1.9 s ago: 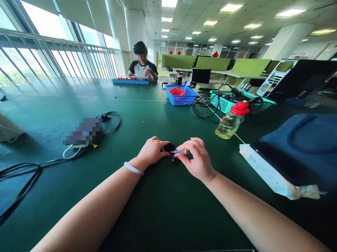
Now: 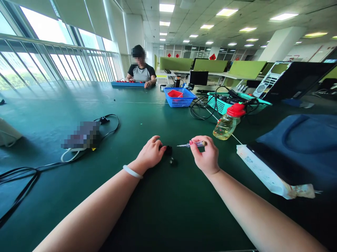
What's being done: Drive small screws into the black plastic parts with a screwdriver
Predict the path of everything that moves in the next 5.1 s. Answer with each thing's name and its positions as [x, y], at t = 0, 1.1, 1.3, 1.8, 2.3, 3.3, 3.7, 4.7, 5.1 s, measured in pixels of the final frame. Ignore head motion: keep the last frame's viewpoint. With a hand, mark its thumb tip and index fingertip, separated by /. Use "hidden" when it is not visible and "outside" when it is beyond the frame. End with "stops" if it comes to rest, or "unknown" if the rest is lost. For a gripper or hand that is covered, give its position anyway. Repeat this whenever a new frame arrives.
clear-handled screwdriver: [192, 144] [199, 148] [197, 149] [198, 150] stops
larger black plastic part: [167, 150] [141, 178] [94, 178] hidden hidden hidden hidden hidden [57, 196]
small round black plastic part: [173, 162] hidden hidden [73, 166] [69, 171] [71, 169] [72, 171] [71, 177] [71, 177]
left hand: [165, 147]/[163, 146] [144, 184]/[148, 174] [97, 182]/[103, 169] [66, 181]/[72, 175] [60, 161]/[60, 158] [69, 163]/[64, 162] [72, 166]/[71, 165] [47, 208]/[64, 188] [53, 206]/[66, 187]
right hand: [191, 141]/[192, 141] [199, 135]/[201, 141] [197, 135]/[199, 142] [198, 135]/[199, 142] stops

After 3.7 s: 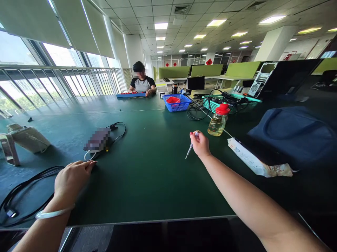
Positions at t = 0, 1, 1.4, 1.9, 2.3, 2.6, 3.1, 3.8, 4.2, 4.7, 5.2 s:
clear-handled screwdriver: [192, 145] [190, 146] [191, 146] [191, 146] [191, 146] [190, 146] [189, 146] [187, 146] [186, 144] [179, 155] [177, 158]
larger black plastic part: hidden hidden [84, 186] [83, 193] [89, 169] [92, 170] [90, 173] [156, 145] [168, 146] stops
left hand: [94, 162]/[92, 163] [77, 195]/[87, 182] [82, 192]/[89, 180] [79, 195]/[88, 186] [93, 169]/[89, 163] [96, 167]/[94, 165] [93, 171]/[90, 165] [161, 148]/[158, 143] [174, 151]/[171, 146] stops
right hand: [190, 133]/[192, 139] [189, 133]/[191, 139] [188, 133]/[191, 139] [189, 133]/[191, 139] [188, 133]/[191, 139] [188, 133]/[190, 139] [187, 133]/[189, 139] [182, 138]/[184, 142] [181, 140]/[184, 145] [172, 152]/[179, 157] [172, 153]/[174, 158]

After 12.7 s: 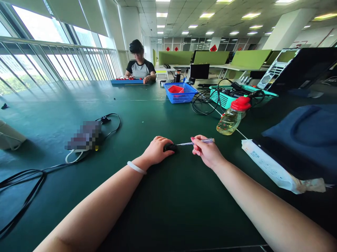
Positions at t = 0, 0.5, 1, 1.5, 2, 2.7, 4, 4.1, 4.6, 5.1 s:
clear-handled screwdriver: [196, 142] [194, 143] [192, 141] [193, 141] [192, 141] [190, 137] stops
right hand: [190, 137]/[196, 142] [189, 139]/[194, 143] [192, 139]/[189, 140] [195, 136]/[192, 140] [193, 136]/[190, 140] [190, 131]/[190, 134] [198, 131]/[199, 125] [198, 131]/[200, 125] [195, 133]/[195, 123] [195, 128]/[196, 121]

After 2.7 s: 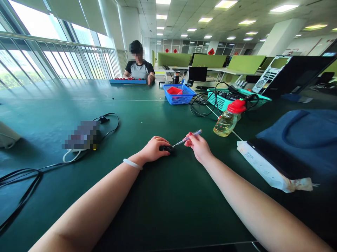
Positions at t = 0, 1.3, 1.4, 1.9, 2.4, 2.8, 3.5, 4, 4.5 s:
right hand: [188, 132]/[188, 135] [195, 132]/[197, 127] [196, 132]/[197, 126] [193, 134]/[193, 124] [193, 130]/[194, 123] [193, 131]/[194, 126] [189, 134]/[192, 132] [190, 135]/[191, 131] [190, 135]/[193, 134]

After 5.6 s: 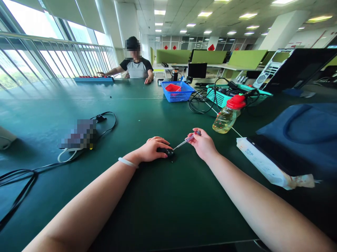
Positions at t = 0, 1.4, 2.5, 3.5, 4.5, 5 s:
left hand: [167, 157]/[173, 150] [167, 157]/[172, 150] [167, 157]/[172, 151] [167, 157]/[172, 151] [167, 156]/[172, 151] [167, 149]/[169, 144]
right hand: [191, 131]/[194, 130] [187, 130]/[189, 121] [190, 130]/[193, 127] [188, 136]/[192, 135] [189, 134]/[194, 134] [191, 130]/[197, 133]

